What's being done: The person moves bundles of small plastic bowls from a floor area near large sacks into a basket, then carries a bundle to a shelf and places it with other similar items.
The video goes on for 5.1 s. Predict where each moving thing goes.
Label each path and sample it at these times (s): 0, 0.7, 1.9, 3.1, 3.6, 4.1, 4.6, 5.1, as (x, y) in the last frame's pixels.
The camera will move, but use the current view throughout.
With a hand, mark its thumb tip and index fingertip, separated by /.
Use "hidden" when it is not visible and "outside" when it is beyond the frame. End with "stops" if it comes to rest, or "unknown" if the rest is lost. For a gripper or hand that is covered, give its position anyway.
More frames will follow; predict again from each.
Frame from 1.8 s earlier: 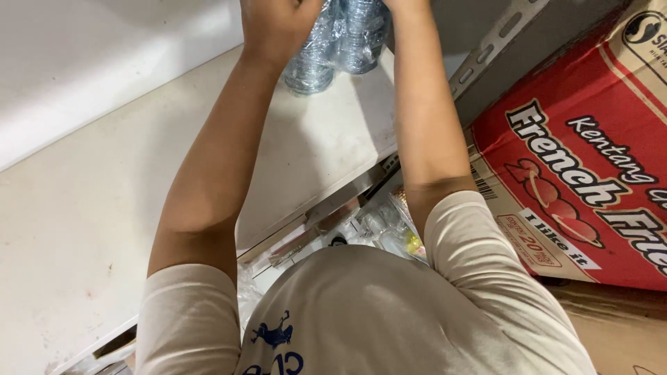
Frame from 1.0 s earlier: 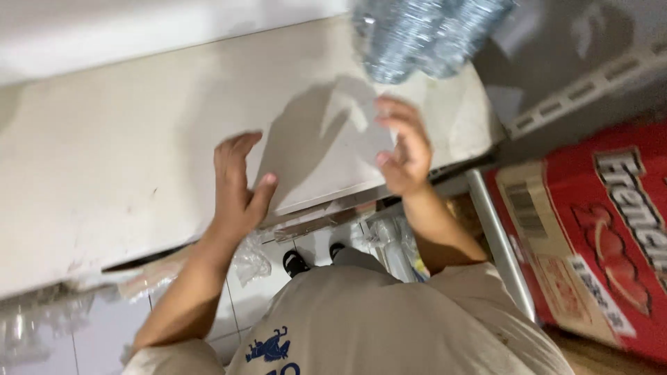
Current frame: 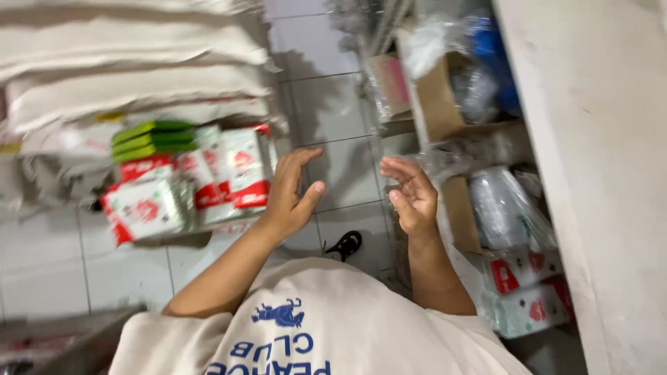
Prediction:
left hand: (324, 185)/(318, 153) (87, 223)/(79, 193) outside outside outside unknown
right hand: (392, 191)/(393, 163) (166, 192)/(146, 173) outside outside outside outside outside outside

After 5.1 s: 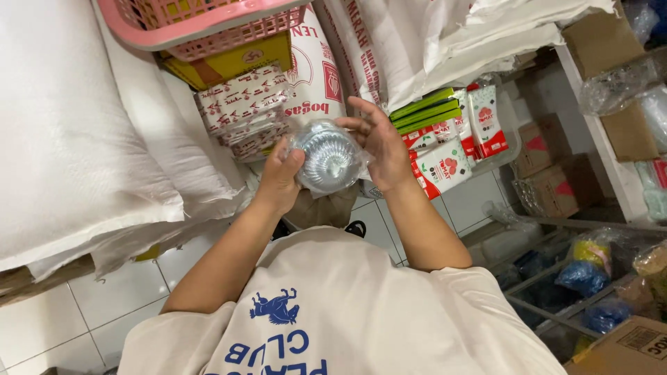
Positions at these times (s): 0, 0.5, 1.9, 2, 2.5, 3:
wrapped stack of small silvery bowls: (327, 158) (335, 160) (518, 158) (517, 166) (530, 148) (609, 138)
left hand: (299, 153)/(310, 134) (309, 159)/(325, 137) (500, 140)/(497, 134) (501, 146)/(495, 141) (528, 139)/(517, 136) (620, 119)/(600, 123)
right hand: (374, 126)/(349, 104) (368, 147)/(362, 129) (552, 138)/(534, 117) (549, 141)/(525, 123) (557, 143)/(537, 132) (632, 127)/(622, 109)

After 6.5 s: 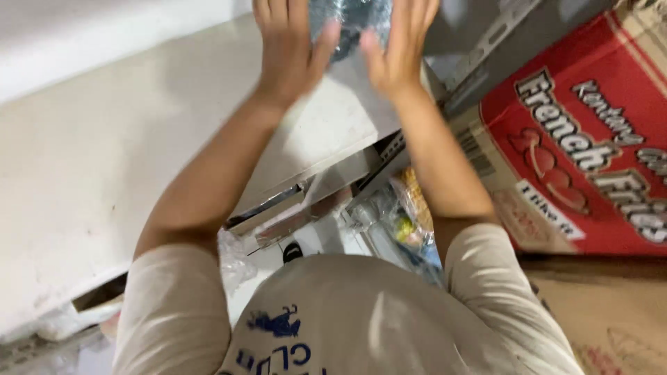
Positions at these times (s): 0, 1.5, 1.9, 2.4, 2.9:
right hand: (368, 35)/outside outside outside outside outside

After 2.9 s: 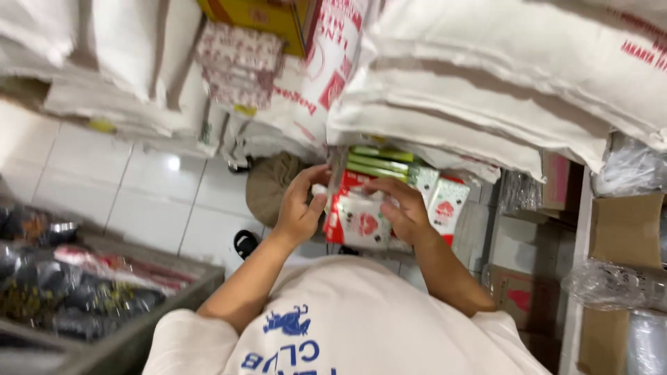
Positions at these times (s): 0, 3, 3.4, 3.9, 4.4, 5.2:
wrapped stack of small silvery bowls: hidden outside (284, 140) (255, 222) (266, 260) (345, 296)
left hand: (326, 192)/(324, 166) outside (252, 141)/(311, 103) (233, 215)/(289, 214) (262, 246)/(296, 255) (356, 266)/(374, 279)
right hand: (379, 205)/(367, 185) outside (288, 167)/(328, 158) (231, 222)/(281, 228) (291, 256)/(311, 242) (378, 296)/(395, 280)

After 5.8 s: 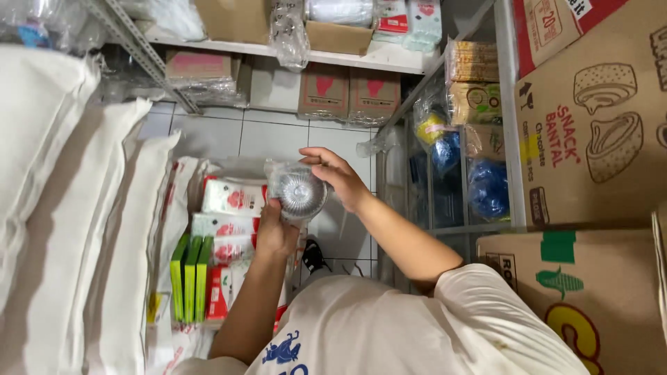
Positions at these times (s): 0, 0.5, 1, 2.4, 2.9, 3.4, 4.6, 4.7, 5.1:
wrapped stack of small silvery bowls: (297, 192) (305, 153) (352, 29) hidden hidden outside hidden hidden hidden
left hand: (271, 201)/(290, 181) (280, 147)/(301, 138) (330, 32)/(336, 29) unknown
right hand: (314, 168)/(301, 155) (308, 121)/(294, 120) (376, 23)/outside unknown

